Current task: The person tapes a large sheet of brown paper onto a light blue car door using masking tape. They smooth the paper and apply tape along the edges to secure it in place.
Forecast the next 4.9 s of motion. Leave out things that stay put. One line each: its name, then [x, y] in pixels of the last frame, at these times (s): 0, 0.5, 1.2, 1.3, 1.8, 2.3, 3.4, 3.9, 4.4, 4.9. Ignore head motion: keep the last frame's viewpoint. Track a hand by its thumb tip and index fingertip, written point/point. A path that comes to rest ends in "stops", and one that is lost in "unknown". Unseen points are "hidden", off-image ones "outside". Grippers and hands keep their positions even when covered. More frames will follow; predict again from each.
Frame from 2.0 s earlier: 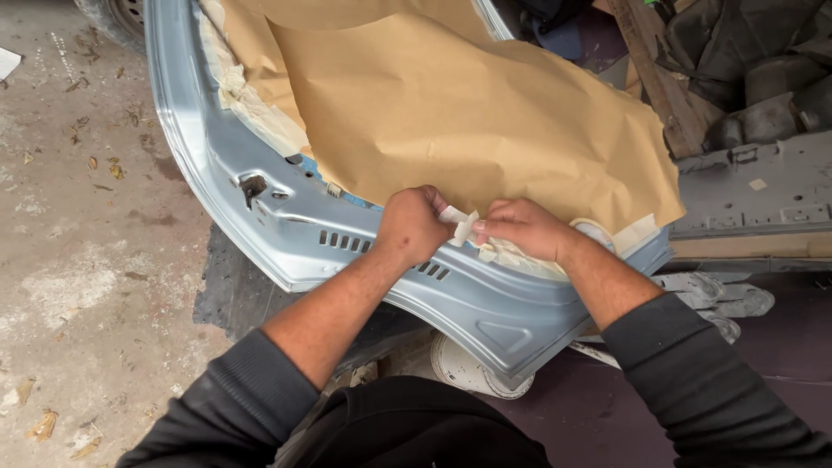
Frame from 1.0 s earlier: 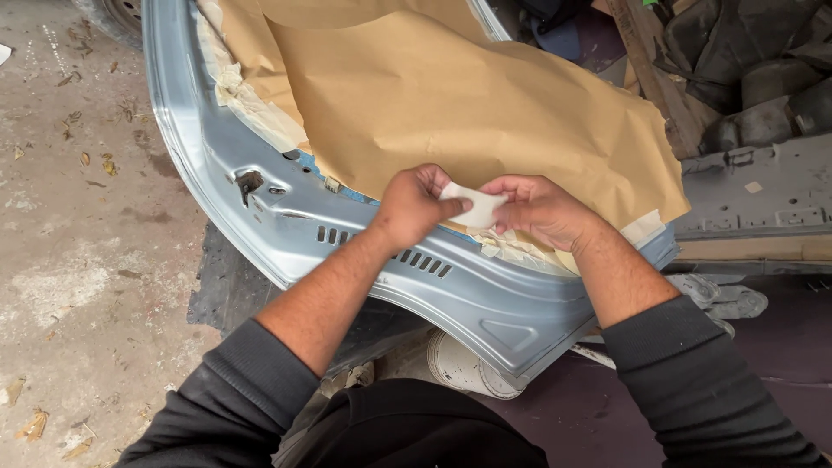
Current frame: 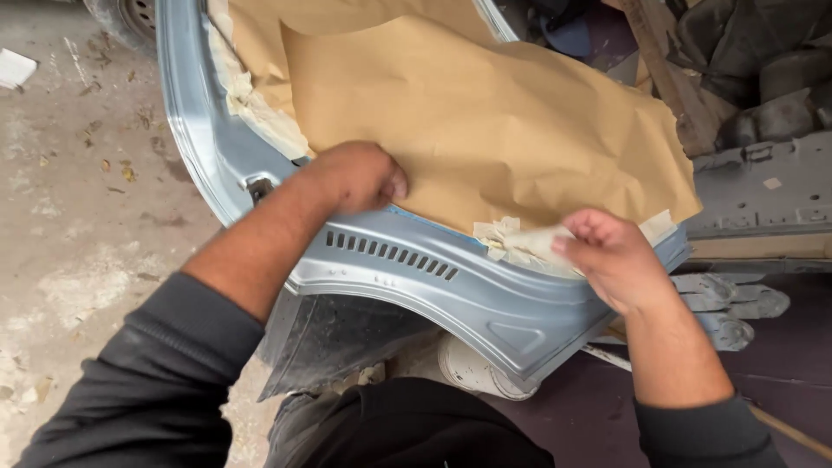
strip of masking tape: [536, 243] [531, 272] [454, 198] [480, 214] [541, 249] [479, 210] [508, 184] [497, 216] [487, 223] [485, 227]
large sheet of brown paper: [484, 127] [493, 122] [493, 122] [493, 122] [499, 129] [489, 113] [474, 117] [498, 125] [498, 111] [501, 117]
left hand: [387, 210]/[395, 205] [431, 229]/[435, 199] [416, 176]/[427, 136] [384, 159]/[386, 120] [332, 165]/[345, 136] [451, 207]/[453, 195] [355, 148]/[324, 121] [352, 176]/[358, 154] [355, 168]/[349, 148] [356, 173]/[358, 148]
right hand: [556, 247]/[560, 230] [540, 271]/[549, 257] [481, 219]/[483, 200] [497, 219]/[499, 200] [550, 258]/[555, 239] [491, 229]/[498, 218] [517, 198]/[523, 179] [494, 232]/[512, 209] [484, 232]/[501, 219] [487, 235]/[499, 221]

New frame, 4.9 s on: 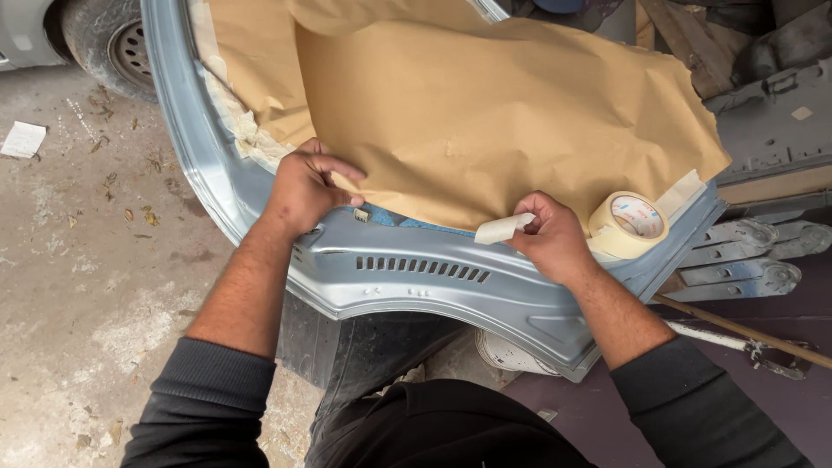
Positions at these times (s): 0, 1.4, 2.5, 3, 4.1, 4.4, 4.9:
left hand: [365, 202]/[362, 177] [396, 204]/[397, 208] [440, 217]/[448, 221] [416, 224]/[419, 230] [392, 209]/[396, 208] [383, 217]/[386, 221] [447, 237]/[443, 232]
right hand: [507, 236]/[516, 221] [502, 240]/[510, 223] [508, 219]/[516, 215] stops

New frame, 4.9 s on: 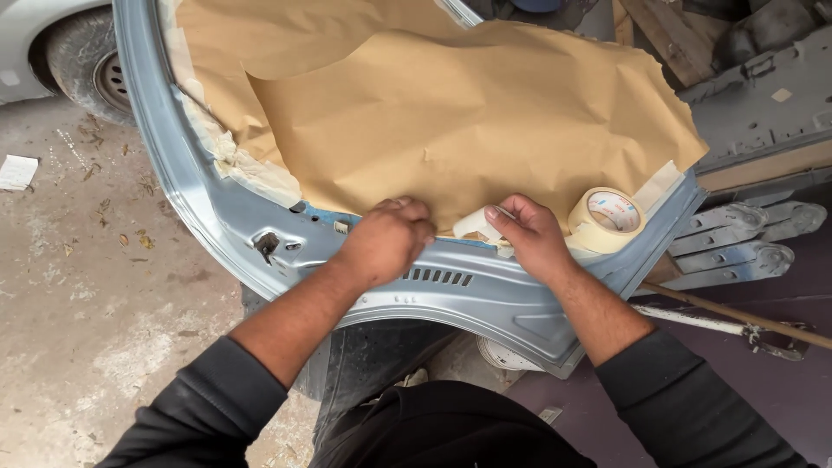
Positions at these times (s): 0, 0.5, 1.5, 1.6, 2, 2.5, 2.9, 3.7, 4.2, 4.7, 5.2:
strip of masking tape: [478, 224] [484, 232] [492, 220] [494, 217] [488, 214] [486, 219] [480, 222] [461, 233] [460, 236] stops
large sheet of brown paper: [474, 127] [476, 130] [472, 129] [476, 126] [470, 126] [457, 126] stops
left hand: [429, 242]/[425, 236] [421, 228]/[424, 226] [432, 249]/[435, 248] [432, 267]/[428, 250] [413, 261]/[402, 227] [435, 285]/[437, 233] [465, 249]/[444, 217] [440, 238]/[426, 240] stops
right hand: [491, 214]/[494, 223] [493, 208]/[494, 220] [512, 194]/[504, 201] [514, 202]/[506, 202] [510, 218]/[502, 201] [506, 215]/[499, 205] [487, 223]/[495, 221] [488, 245]/[486, 232] [486, 252]/[482, 237] stops

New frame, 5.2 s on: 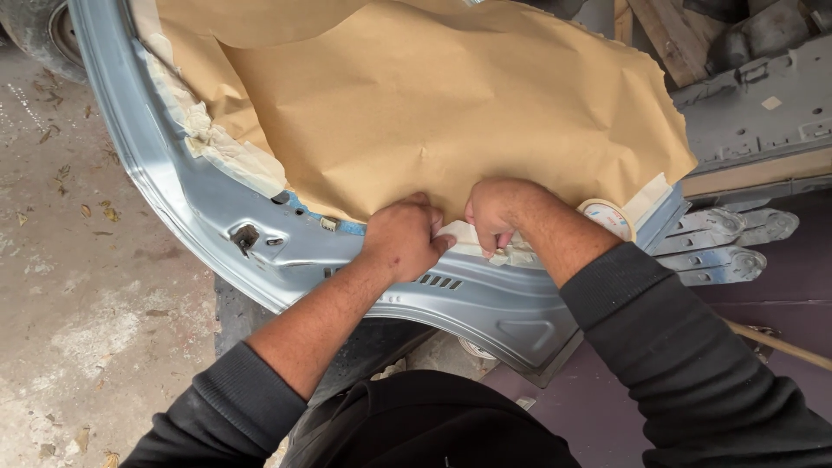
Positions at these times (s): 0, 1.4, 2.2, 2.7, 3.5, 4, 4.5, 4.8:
roll of masking tape: [606, 222] [606, 222] [606, 222] [606, 222] [606, 222] [606, 222] [563, 225] [571, 263]
left hand: [445, 242]/[428, 242] [456, 277]/[467, 252] [460, 298]/[479, 245] [445, 290]/[471, 254] [441, 317]/[468, 252] [454, 315]/[451, 250] [526, 263]/[532, 209] [540, 245]/[540, 249]
right hand: [492, 254]/[485, 236] [482, 257]/[487, 221] [510, 242]/[503, 234] [488, 263]/[489, 251] [488, 263]/[488, 252] [527, 272]/[521, 257] [552, 263]/[563, 236] [535, 289]/[557, 251]

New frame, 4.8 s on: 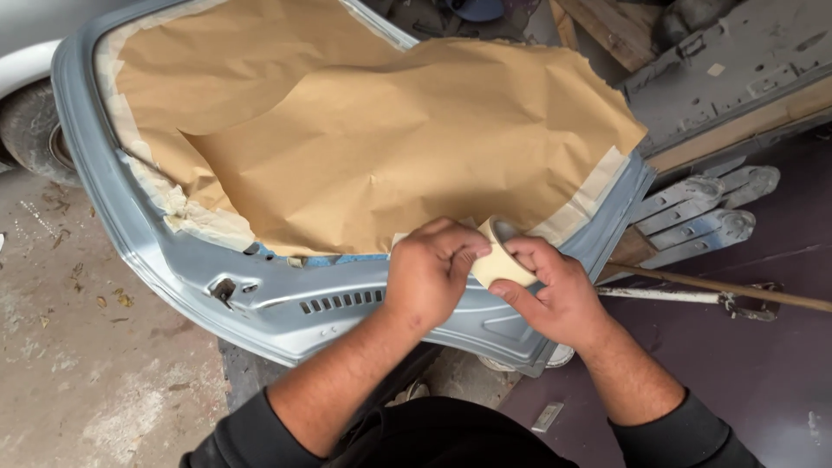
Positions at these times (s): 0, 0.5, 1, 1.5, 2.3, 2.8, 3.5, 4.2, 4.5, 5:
roll of masking tape: [502, 255] [526, 245] [622, 324] [665, 290] [639, 278] [634, 275] [636, 277] [626, 281] [632, 279] [613, 310]
short piece of masking tape: hidden [481, 253] [422, 203] [438, 257] [441, 258] [450, 254] [452, 255] [455, 256] [455, 256] hidden
left hand: [482, 245]/[483, 248] [473, 239]/[471, 240] [408, 213]/[415, 209] [437, 245]/[429, 253] [444, 260]/[409, 235] [455, 290]/[448, 277] [451, 280]/[445, 273] [473, 295]/[463, 259] [455, 296]/[452, 242] [445, 256]/[464, 251]
right hand: [490, 287]/[502, 247] [500, 258]/[502, 254] [627, 381]/[626, 349] [677, 294]/[670, 285] [641, 280]/[635, 273] [634, 277]/[630, 270] [634, 278]/[631, 271] [627, 282]/[621, 275] [634, 279]/[627, 272] [629, 310]/[624, 299]

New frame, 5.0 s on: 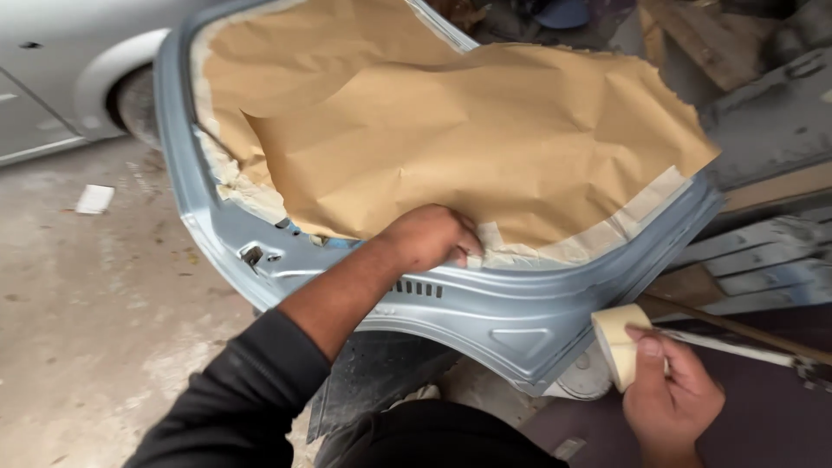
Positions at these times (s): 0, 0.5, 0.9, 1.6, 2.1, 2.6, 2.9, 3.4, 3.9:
roll of masking tape: [624, 344] [603, 371] [595, 376] [577, 375] [574, 371] [580, 365] [589, 355] [609, 350] [616, 349]
left hand: [453, 262]/[474, 259] [479, 259]/[473, 257] [456, 230]/[470, 228] [454, 259]/[482, 253] [461, 258]/[471, 251] [455, 247]/[454, 243] [456, 263]/[468, 255] [466, 259]/[467, 250] [466, 261]/[476, 252]
right hand: [644, 347]/[642, 335] [619, 375]/[615, 368] [613, 379]/[610, 371] [593, 380]/[588, 372] [589, 383]/[584, 373] [592, 374]/[588, 361] [597, 359]/[594, 347] [618, 350]/[613, 338] [626, 353]/[620, 340]

